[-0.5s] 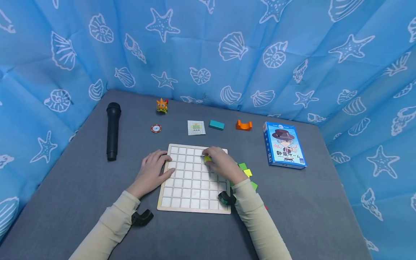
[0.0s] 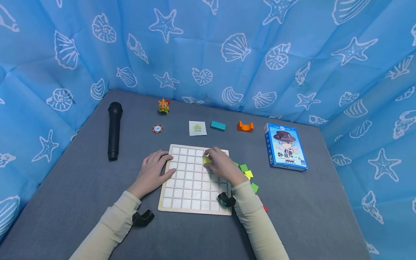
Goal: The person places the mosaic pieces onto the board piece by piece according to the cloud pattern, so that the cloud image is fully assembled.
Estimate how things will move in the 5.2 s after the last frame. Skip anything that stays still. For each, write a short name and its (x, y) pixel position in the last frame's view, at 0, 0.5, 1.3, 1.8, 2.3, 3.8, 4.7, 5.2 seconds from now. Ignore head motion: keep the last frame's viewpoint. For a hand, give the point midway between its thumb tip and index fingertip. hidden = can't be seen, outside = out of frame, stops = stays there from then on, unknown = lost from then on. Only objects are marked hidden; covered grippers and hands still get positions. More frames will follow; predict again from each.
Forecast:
orange square mosaic piece: (240, 175) (240, 175) (240, 175) (240, 175) (240, 175) (239, 173) (209, 160) (199, 158)
right hand: (208, 161) (208, 162) (211, 160) (245, 165) (248, 175) (242, 171) (213, 158) (202, 156)

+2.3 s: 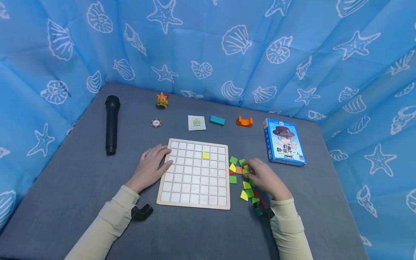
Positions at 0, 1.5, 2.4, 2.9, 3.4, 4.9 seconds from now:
orange square mosaic piece: (239, 170) (238, 169) (208, 155) (198, 154) stops
right hand: (247, 170) (241, 167) (213, 153) (201, 151) (200, 153) (210, 149)

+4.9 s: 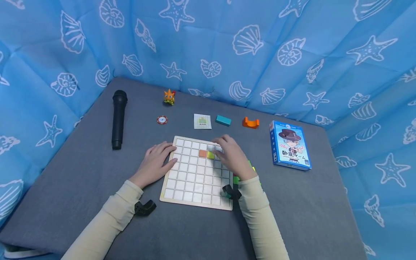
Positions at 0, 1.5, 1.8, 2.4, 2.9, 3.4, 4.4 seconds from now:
yellow mosaic piece: hidden (246, 174) (245, 174) (243, 178) (243, 177) (243, 173) (200, 156)
right hand: (216, 148) (249, 175) (249, 174) (249, 173) (246, 179) (246, 176) (205, 158)

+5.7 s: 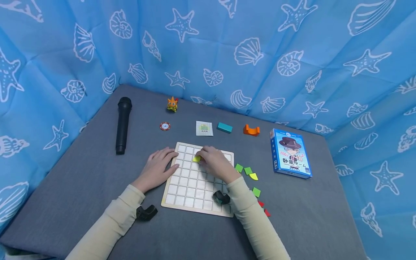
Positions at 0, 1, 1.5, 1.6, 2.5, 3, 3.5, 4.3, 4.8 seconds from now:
yellow mosaic piece: (254, 176) (254, 176) (253, 176) (253, 176) (253, 176) (254, 176) (253, 178) (252, 179) (244, 173)
right hand: (201, 160) (202, 161) (227, 163) (235, 165) (256, 174) (256, 177) (256, 178) (255, 181) (246, 175)

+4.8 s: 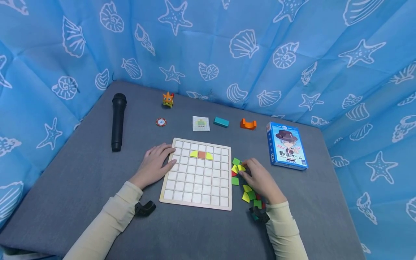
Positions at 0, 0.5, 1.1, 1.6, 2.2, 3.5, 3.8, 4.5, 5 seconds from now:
yellow mosaic piece: (241, 168) (222, 164) (219, 164) stops
yellow mosaic piece: (247, 188) hidden hidden hidden hidden (244, 178) stops
right hand: (243, 169) (224, 166) (221, 166) (220, 165) (224, 164) (249, 181) (247, 176) stops

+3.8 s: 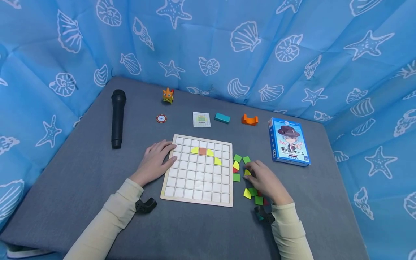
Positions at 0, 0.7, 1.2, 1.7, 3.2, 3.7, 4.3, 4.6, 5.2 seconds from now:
yellow mosaic piece: (247, 173) (245, 174) (244, 174) (244, 174) (220, 170) stops
right hand: (248, 173) (246, 174) (247, 175) (247, 175) (223, 172) (223, 173) (223, 170) stops

